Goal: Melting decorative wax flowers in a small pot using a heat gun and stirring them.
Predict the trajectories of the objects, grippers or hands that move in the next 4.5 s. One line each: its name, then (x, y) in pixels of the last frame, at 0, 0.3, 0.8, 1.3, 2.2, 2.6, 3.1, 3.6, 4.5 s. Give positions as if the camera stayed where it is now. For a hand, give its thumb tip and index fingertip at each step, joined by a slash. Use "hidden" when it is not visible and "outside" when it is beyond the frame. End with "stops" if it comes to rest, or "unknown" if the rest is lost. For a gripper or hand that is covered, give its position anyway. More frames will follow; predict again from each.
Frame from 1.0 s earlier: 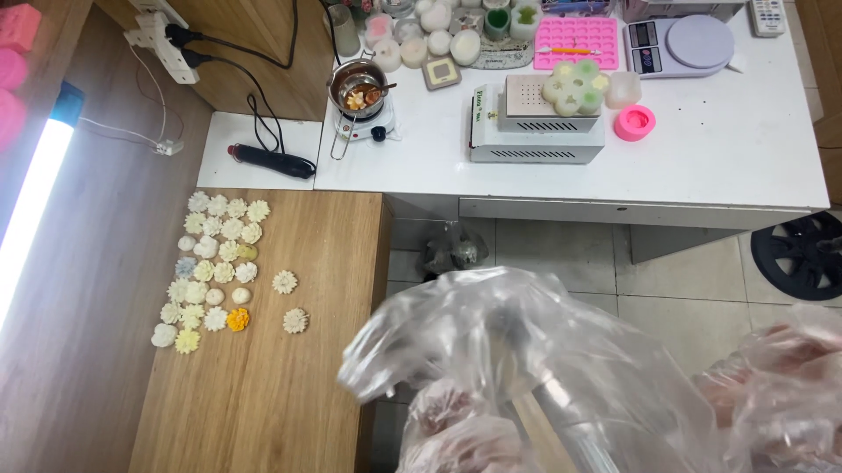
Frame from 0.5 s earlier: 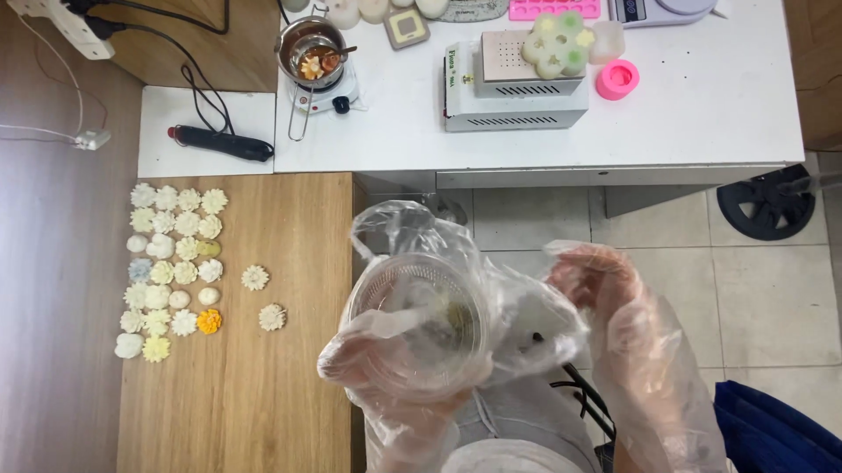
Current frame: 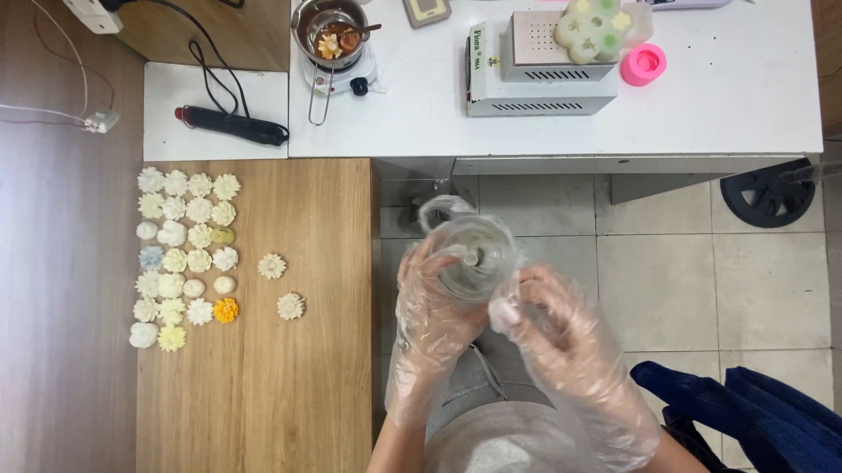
clear plastic bag with a plastic cup inside: (471, 259) (480, 287) (503, 284) (479, 271) (443, 354) (451, 348) (445, 347) hidden hidden
white cabinet door: (413, 177) (413, 177) (413, 177) (413, 177) (413, 177) (390, 143) (408, 192) (424, 205) (441, 208)
left hand: (501, 292)/(451, 248) (434, 269)/(400, 251) (459, 279)/(456, 286) (477, 274)/(474, 290) (447, 372)/(445, 390) (454, 378)/(456, 391) (443, 359)/(443, 375) (445, 265)/(434, 251) (438, 239)/(433, 228)
right hand: (504, 310)/(503, 300) (582, 266)/(576, 293) (547, 253)/(542, 269) (494, 284)/(498, 282) (455, 222)/(467, 213) (440, 225)/(439, 229) (440, 259)/(443, 266) (449, 262)/(451, 267) (463, 254)/(464, 251)

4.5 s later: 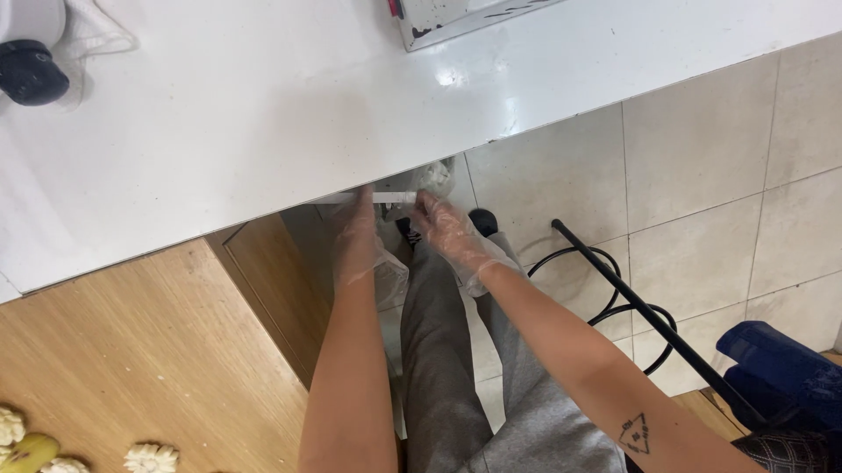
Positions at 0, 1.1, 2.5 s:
white cabinet door: (371, 200) (396, 196) (396, 196)
left hand: (367, 196)/(352, 175) (375, 191)/(361, 170) (389, 181)/(390, 190)
right hand: (414, 212)/(415, 205) (425, 218)/(430, 218) (419, 202)/(411, 204)

